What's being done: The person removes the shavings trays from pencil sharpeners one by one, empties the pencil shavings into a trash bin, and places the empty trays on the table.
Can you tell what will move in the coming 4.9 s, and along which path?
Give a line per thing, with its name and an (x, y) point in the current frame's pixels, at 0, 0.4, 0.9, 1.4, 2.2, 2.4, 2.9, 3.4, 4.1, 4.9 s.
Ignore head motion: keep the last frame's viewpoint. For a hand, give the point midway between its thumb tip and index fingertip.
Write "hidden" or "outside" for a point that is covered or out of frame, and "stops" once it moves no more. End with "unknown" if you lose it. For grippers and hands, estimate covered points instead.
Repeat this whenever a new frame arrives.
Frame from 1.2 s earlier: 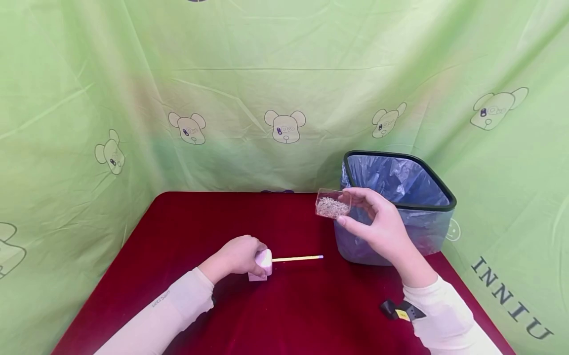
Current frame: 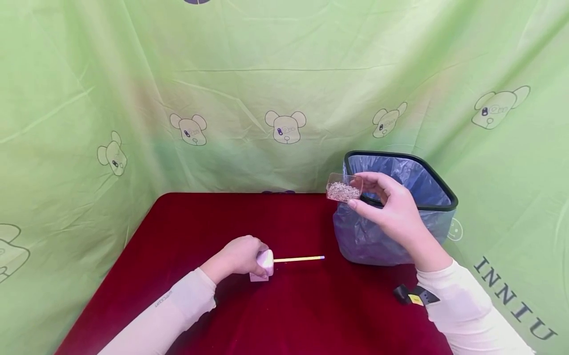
clear plastic shavings tray: (344, 188) (346, 184) (351, 180) (356, 177) (365, 172) (369, 171) (375, 171) (381, 171) (378, 169) (384, 169)
right hand: (359, 190) (361, 185) (366, 181) (372, 179) (380, 175) (383, 173) (389, 173) (395, 172) (391, 169) (395, 167)

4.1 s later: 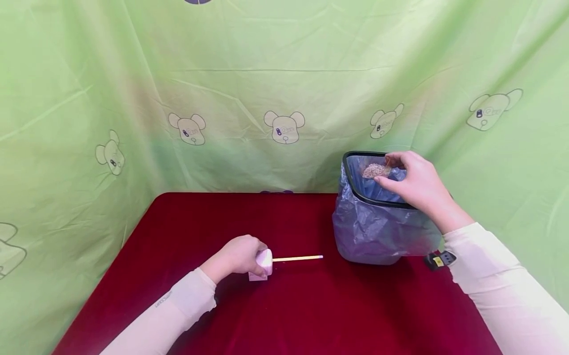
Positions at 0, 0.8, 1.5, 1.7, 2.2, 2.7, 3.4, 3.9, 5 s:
clear plastic shavings tray: (376, 169) (382, 169) (384, 169) (384, 169) (385, 168) (387, 171) stops
right hand: (389, 169) (393, 167) (395, 169) (395, 169) (395, 169) (397, 171) stops

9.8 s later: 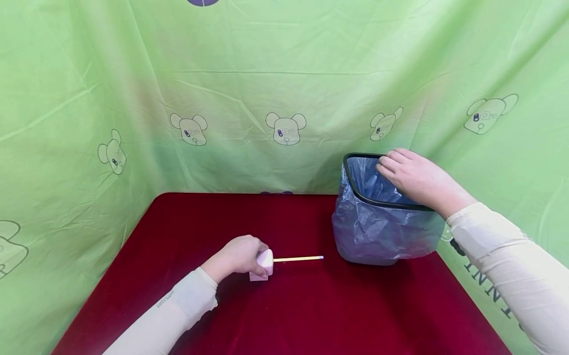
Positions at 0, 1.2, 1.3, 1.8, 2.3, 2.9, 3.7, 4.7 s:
right hand: (392, 171) (391, 174) (392, 174) (391, 177) (394, 174) (399, 170) (402, 178) (400, 173)

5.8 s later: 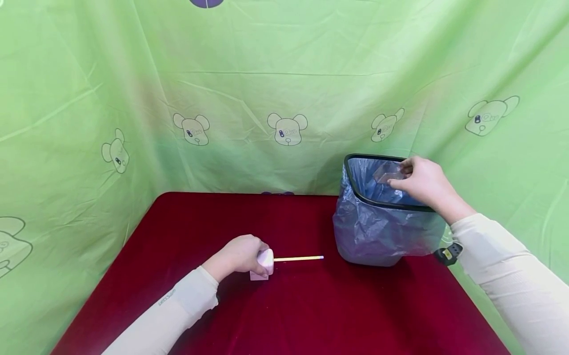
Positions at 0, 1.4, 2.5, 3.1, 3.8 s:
clear plastic shavings tray: (389, 173) (381, 170) (363, 167) (354, 169) (341, 170)
right hand: (402, 173) (396, 171) (378, 168) (368, 169) (354, 170)

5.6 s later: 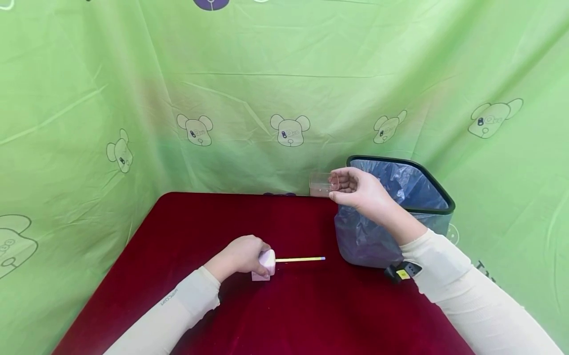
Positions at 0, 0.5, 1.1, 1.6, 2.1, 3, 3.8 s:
clear plastic shavings tray: (324, 184) (320, 191) (315, 198) (313, 205) (311, 211) (307, 223) (302, 231)
right hand: (337, 185) (334, 190) (328, 198) (325, 205) (324, 211) (319, 224) (314, 232)

